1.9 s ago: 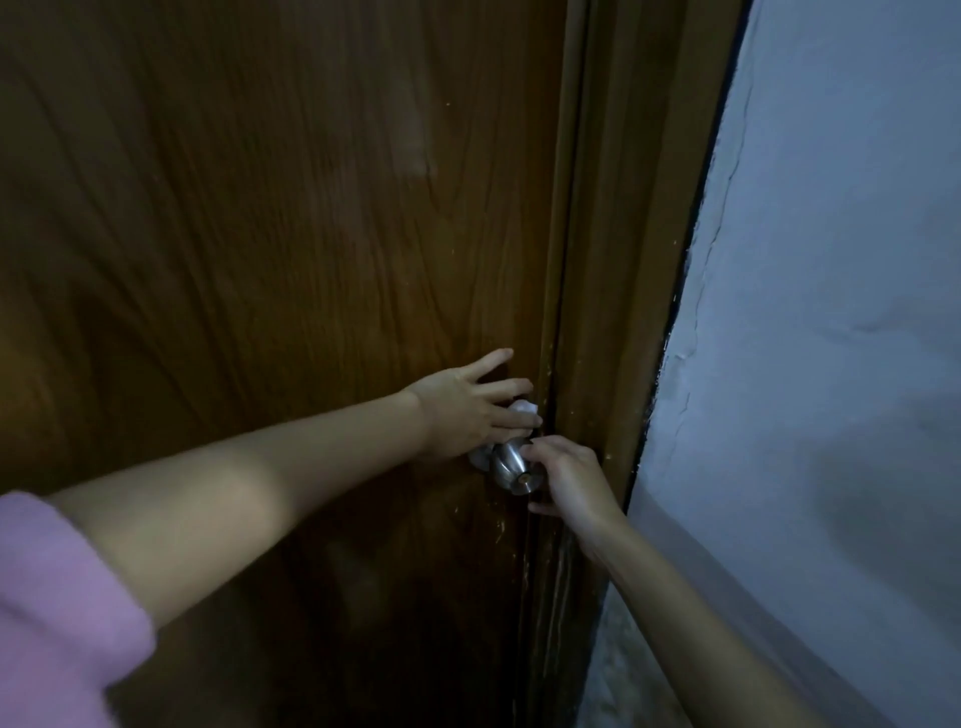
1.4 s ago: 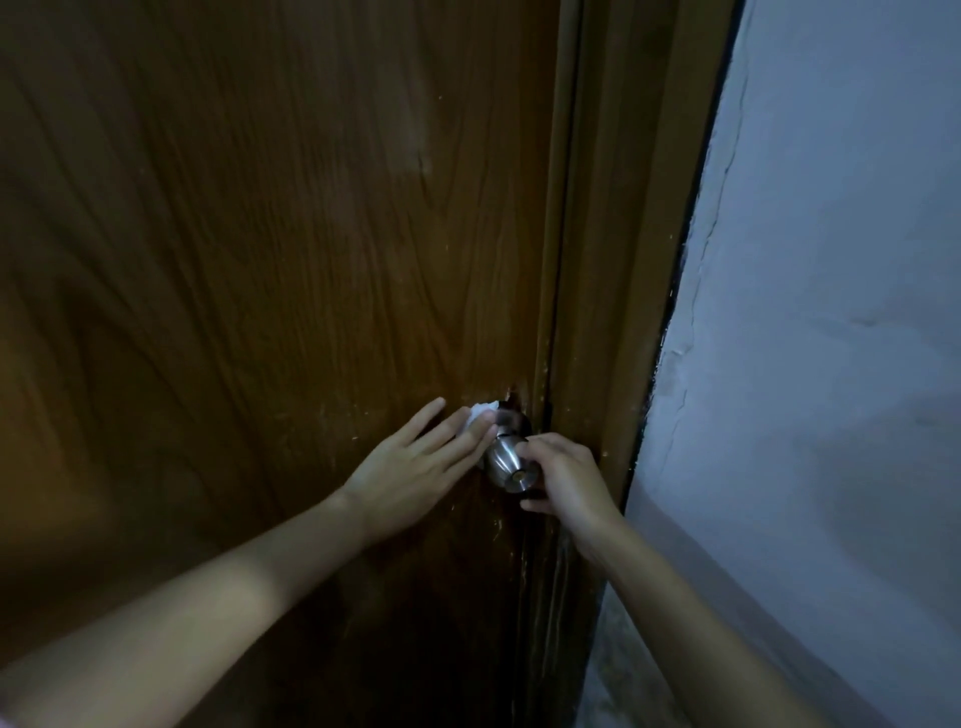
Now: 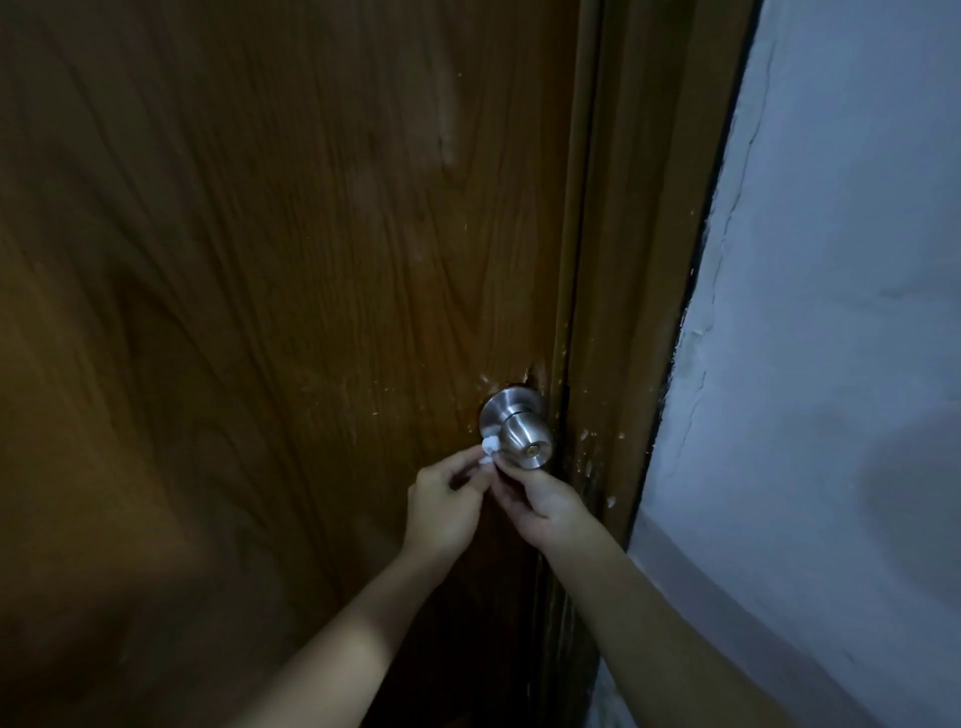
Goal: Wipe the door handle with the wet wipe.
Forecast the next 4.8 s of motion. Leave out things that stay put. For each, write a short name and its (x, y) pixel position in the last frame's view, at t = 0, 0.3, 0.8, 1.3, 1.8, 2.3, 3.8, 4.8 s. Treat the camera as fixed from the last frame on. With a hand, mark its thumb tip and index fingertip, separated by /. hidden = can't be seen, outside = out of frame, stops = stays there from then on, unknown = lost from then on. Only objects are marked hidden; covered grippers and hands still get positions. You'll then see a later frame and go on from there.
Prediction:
white wet wipe: (490, 449) (502, 422) (525, 376) (548, 408) (505, 504) (493, 500) (523, 440) (528, 446)
left hand: (490, 463)/(493, 438) (526, 441)/(478, 420) (513, 449)/(477, 416) (518, 457)/(477, 420) (494, 492)/(499, 486) (468, 448)/(487, 453) (505, 446)/(502, 434) (503, 451)/(505, 446)
right hand: (488, 458)/(488, 452) (536, 452)/(535, 427) (522, 445)/(515, 373) (532, 429)/(541, 405) (519, 510)/(505, 495) (504, 519)/(498, 508) (555, 452)/(546, 407) (552, 493)/(551, 447)

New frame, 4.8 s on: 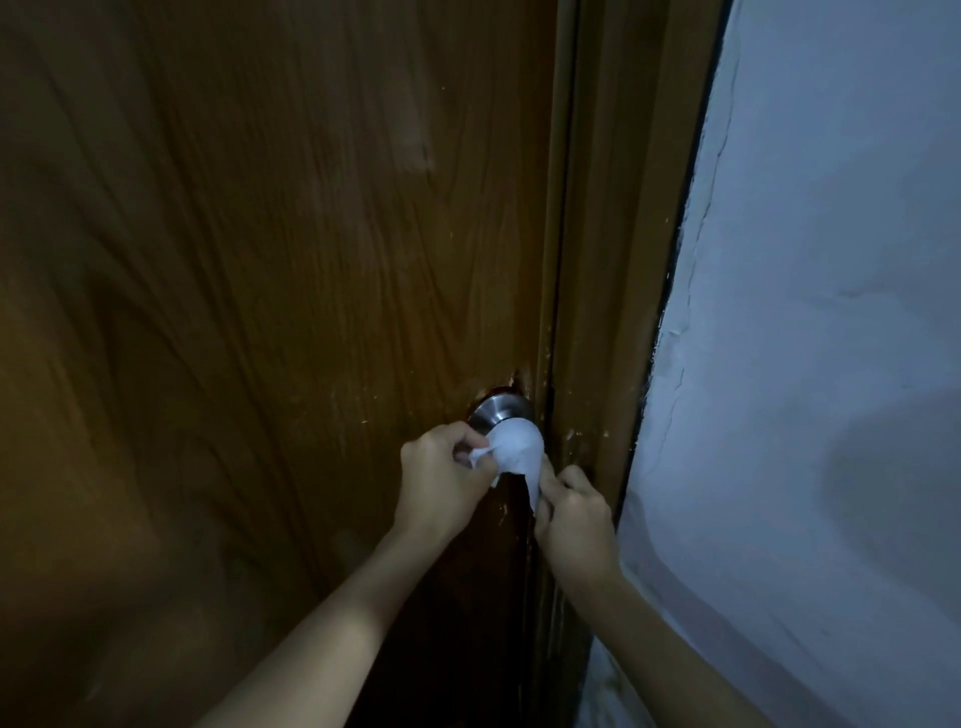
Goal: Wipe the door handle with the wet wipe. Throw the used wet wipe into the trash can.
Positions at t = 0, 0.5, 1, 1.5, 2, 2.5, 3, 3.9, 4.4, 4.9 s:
white wet wipe: (515, 447) (514, 501) (503, 455) (499, 397) (511, 439) (496, 501) (502, 546) outside hidden outside
left hand: (492, 453)/(494, 448) (488, 492)/(490, 492) (468, 418)/(478, 409) (455, 360)/(461, 343) (467, 449)/(488, 431) (494, 489)/(495, 463) (454, 536)/(465, 518) outside unknown
right hand: (540, 492)/(537, 447) (544, 511)/(538, 473) (561, 421)/(545, 432) (562, 406)/(550, 399) (562, 461)/(544, 440) (523, 496)/(513, 475) (512, 543)/(503, 508) outside unknown

